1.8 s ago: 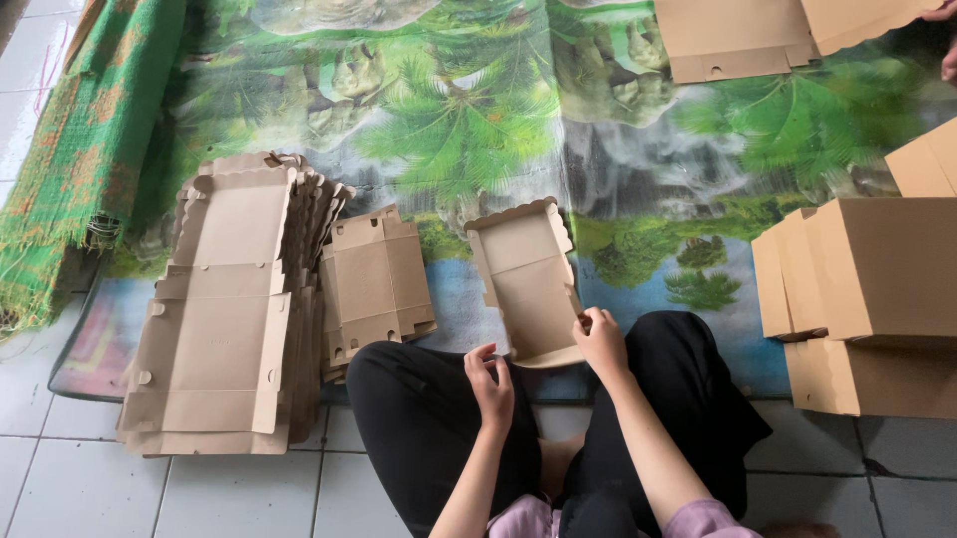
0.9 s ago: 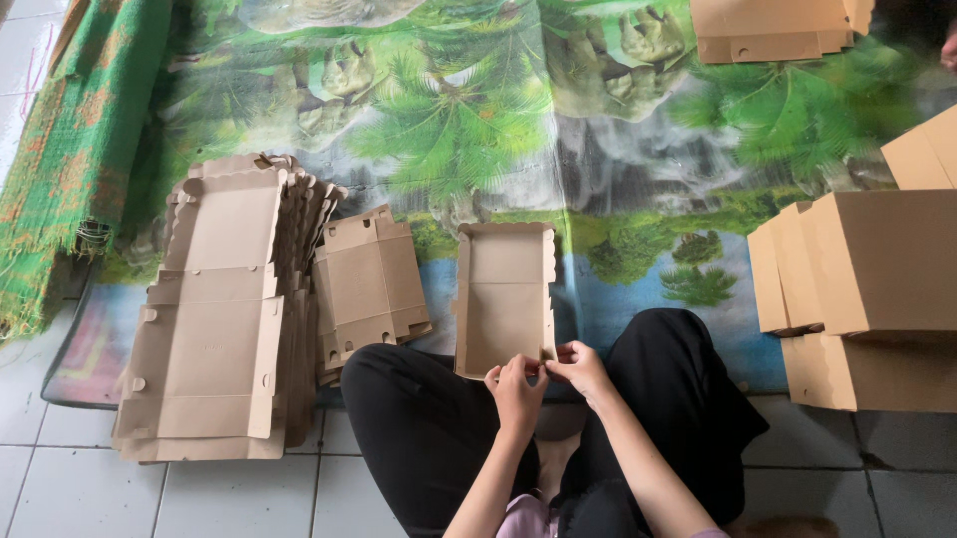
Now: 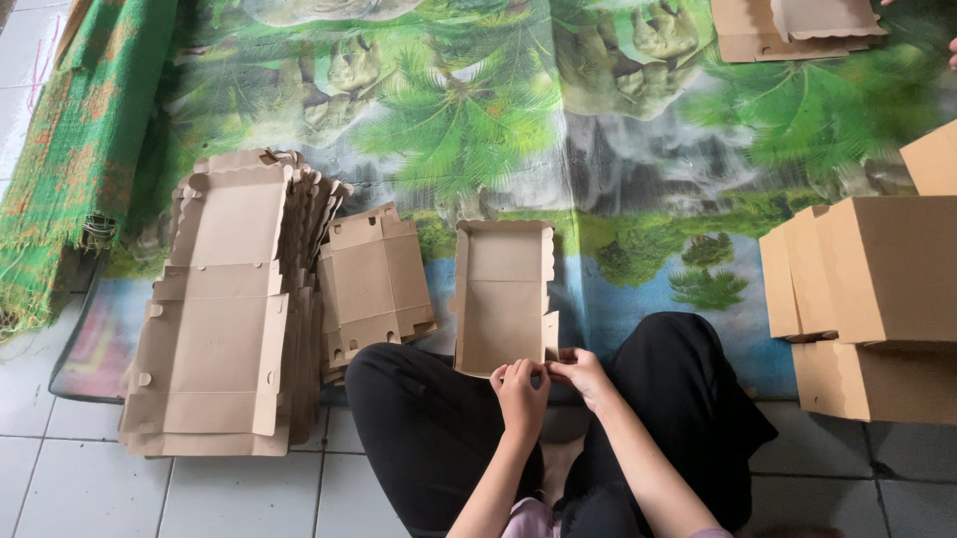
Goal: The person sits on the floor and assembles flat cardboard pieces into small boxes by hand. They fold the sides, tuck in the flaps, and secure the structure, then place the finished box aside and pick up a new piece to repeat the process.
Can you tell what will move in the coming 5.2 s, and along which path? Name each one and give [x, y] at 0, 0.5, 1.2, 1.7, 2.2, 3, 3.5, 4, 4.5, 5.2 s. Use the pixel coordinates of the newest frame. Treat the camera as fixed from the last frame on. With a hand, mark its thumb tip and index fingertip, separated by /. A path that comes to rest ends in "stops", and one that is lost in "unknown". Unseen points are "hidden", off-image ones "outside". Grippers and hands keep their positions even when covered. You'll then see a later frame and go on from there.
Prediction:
small cardboard box with scalloped lid: [502, 296] [498, 293] [507, 298] [515, 297] [521, 301] [525, 297] [529, 306] [531, 299] [536, 301] [541, 319]
left hand: [542, 372]/[539, 376] [544, 364]/[539, 367] [550, 365]/[548, 355] [552, 355]/[545, 341] [485, 316]/[474, 320] [481, 320]/[479, 314] [476, 322]/[472, 316] [499, 324]/[485, 317] [497, 332]/[484, 322] [494, 330]/[480, 320]
right hand: [542, 362]/[552, 353] [543, 356]/[551, 349] [543, 357]/[562, 348] [570, 358]/[577, 365] [563, 348]/[582, 364] [493, 287]/[487, 285] [499, 322]/[497, 316] [479, 296]/[497, 282] [504, 312]/[504, 307] [502, 335]/[503, 333]

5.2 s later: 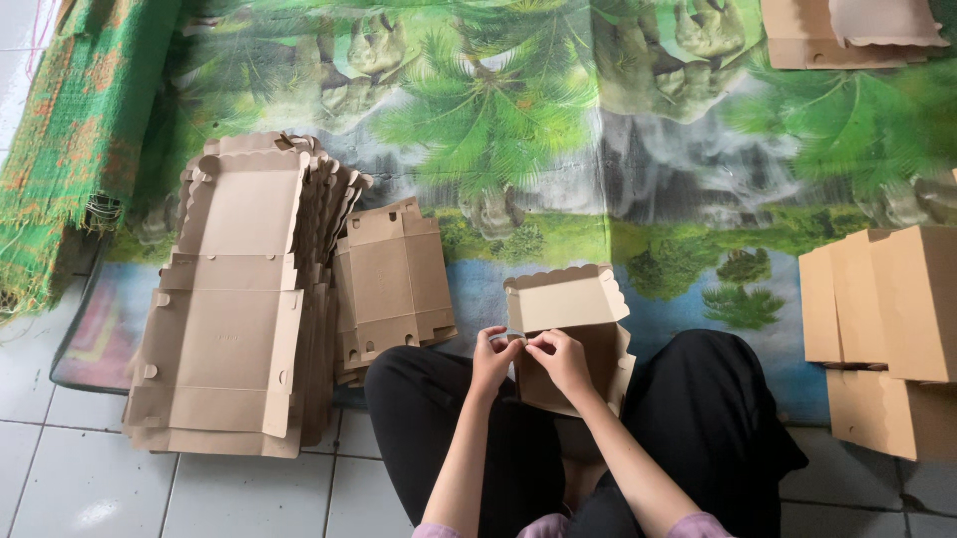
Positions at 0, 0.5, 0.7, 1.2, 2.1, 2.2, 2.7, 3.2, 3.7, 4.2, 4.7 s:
small cardboard box with scalloped lid: [570, 333] [572, 335] [572, 336] [570, 333] [569, 332] [568, 321] [557, 327] [558, 327] [555, 331] [547, 338] [544, 339]
left hand: [519, 341]/[504, 329] [524, 342]/[511, 331] [529, 346]/[513, 334] [532, 339]/[512, 335] [527, 334]/[518, 342] [526, 319]/[510, 317] [611, 370]/[589, 360] [609, 379]/[598, 371] [605, 391]/[607, 390] [599, 347]/[583, 347] [584, 354]/[580, 348]
right hand: [529, 348]/[530, 346] [533, 340]/[529, 339] [526, 341]/[528, 339] [529, 353]/[528, 347] [622, 328]/[637, 317] [623, 326]/[630, 321] [613, 328]/[618, 328] [608, 337]/[613, 336] [606, 343]/[606, 341] [604, 354]/[608, 343] [593, 349]/[602, 343]

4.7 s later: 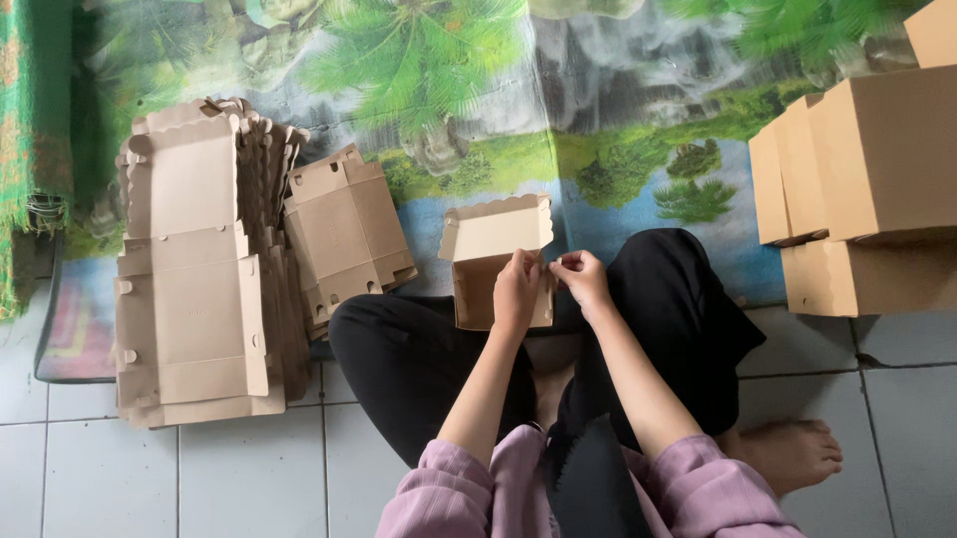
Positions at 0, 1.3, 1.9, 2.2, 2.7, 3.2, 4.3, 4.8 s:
left hand: [536, 268]/[531, 263] [535, 278]/[532, 271] [537, 286]/[534, 285] [537, 284]/[534, 281] [539, 285]/[535, 283] [540, 271]/[533, 263] [535, 279]/[532, 279] [538, 276]/[536, 275]

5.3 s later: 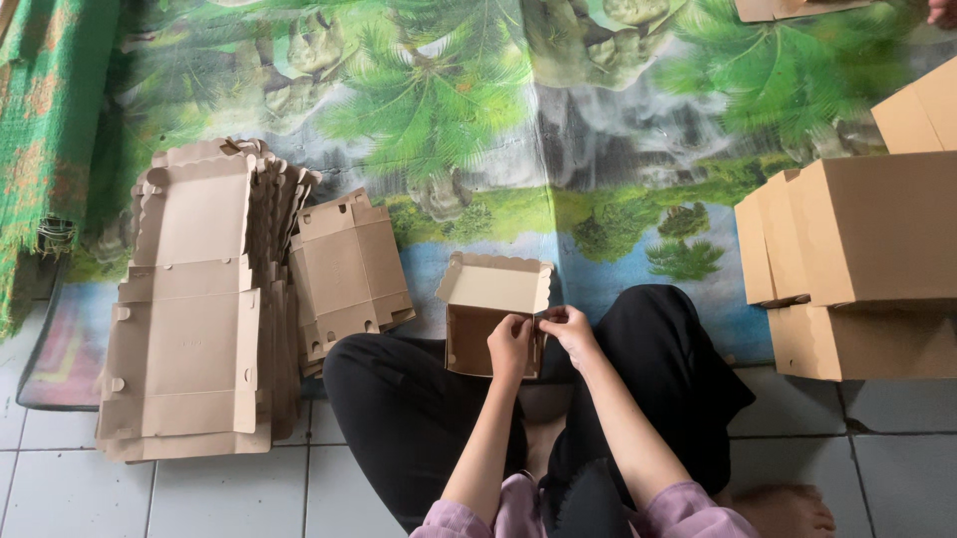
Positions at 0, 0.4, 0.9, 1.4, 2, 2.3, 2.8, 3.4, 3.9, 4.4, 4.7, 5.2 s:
small cardboard box with scalloped lid: [493, 312] [492, 312] [494, 311] [495, 310] [495, 311] [493, 312] [490, 310] [491, 311] [495, 311] [498, 312] [527, 272] [529, 263]
left hand: [530, 322]/[528, 322] [530, 318]/[529, 320] [534, 317]/[531, 320] [533, 317]/[529, 318] [535, 320]/[531, 321] [533, 322]/[530, 324] [530, 319]/[524, 321] [536, 316]/[528, 319] [528, 318]/[525, 320] [531, 323]/[525, 322] [465, 314]/[471, 300] [469, 320]/[463, 313]
right hand: [533, 321]/[543, 311] [532, 319]/[541, 309] [535, 318]/[543, 310] [539, 321]/[541, 311] [533, 320]/[539, 312] [534, 319]/[538, 310] [531, 312]/[538, 308] [536, 317]/[540, 308] [525, 315]/[545, 317] [543, 320]/[548, 334] [551, 301]/[552, 320] [569, 286]/[567, 306]

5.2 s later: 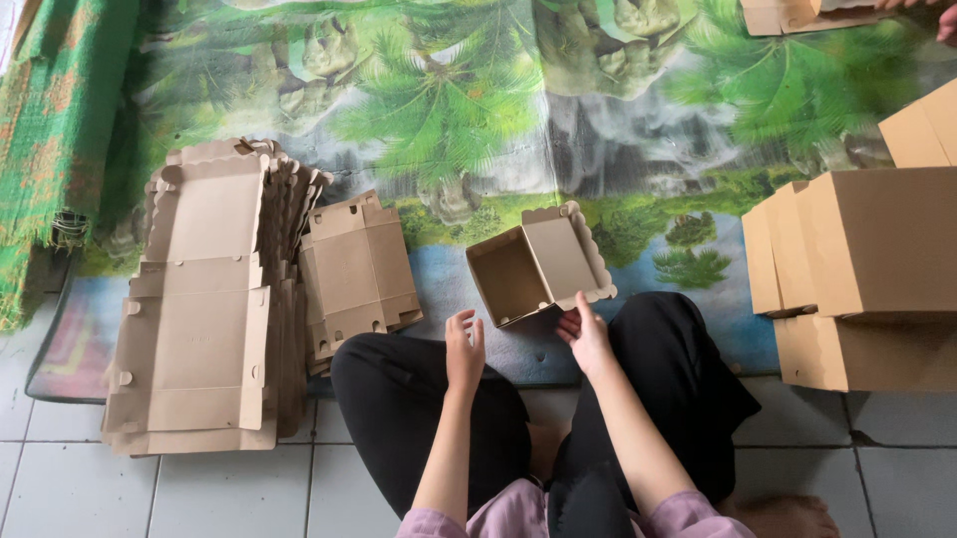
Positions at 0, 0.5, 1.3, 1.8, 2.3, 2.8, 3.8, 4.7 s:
small cardboard box with scalloped lid: [538, 266] [531, 262] [506, 280] [505, 278] [501, 281] [515, 287] [519, 289] [521, 303]
small dark red stapler: hidden hidden [569, 319] [537, 351] [533, 350] hidden hidden hidden
left hand: [478, 321]/[472, 315] [487, 326]/[477, 315] [496, 327]/[485, 321] [481, 300]/[470, 300] [486, 295]/[462, 293] [531, 324]/[525, 326] [510, 340]/[508, 330] [522, 359]/[517, 360]
right hand: [578, 289]/[576, 310] [566, 297]/[575, 288] [577, 327]/[565, 317] [545, 357]/[531, 363] [541, 360]/[523, 365] [553, 342]/[536, 333] [534, 332]/[532, 326] [543, 351]/[545, 344]

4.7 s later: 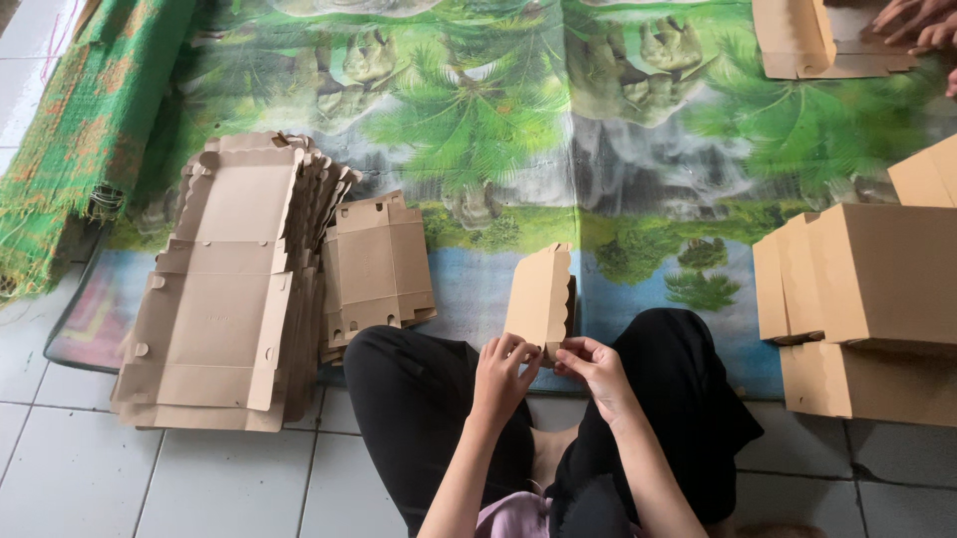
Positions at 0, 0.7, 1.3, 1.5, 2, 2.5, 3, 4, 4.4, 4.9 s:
small cardboard box with scalloped lid: [540, 303] [569, 330] [566, 335] [570, 337] [554, 342] [550, 345] [538, 392] [536, 326] [543, 323] [549, 342]
left hand: [537, 357]/[533, 356] [562, 328]/[557, 329] [560, 330]/[557, 331] [560, 333]/[559, 330] [558, 343]/[550, 338] [568, 359]/[540, 302] [568, 365]/[576, 330] [575, 368]/[546, 301] [522, 338]/[526, 308] [497, 305]/[503, 288]
right hand: [557, 352]/[559, 346] [572, 338]/[573, 331] [567, 337]/[570, 332] [571, 336]/[572, 332] [562, 340]/[564, 337] [557, 336]/[557, 341] [541, 353]/[543, 348] [561, 324]/[563, 326] [533, 335]/[540, 322] [612, 310]/[619, 303]

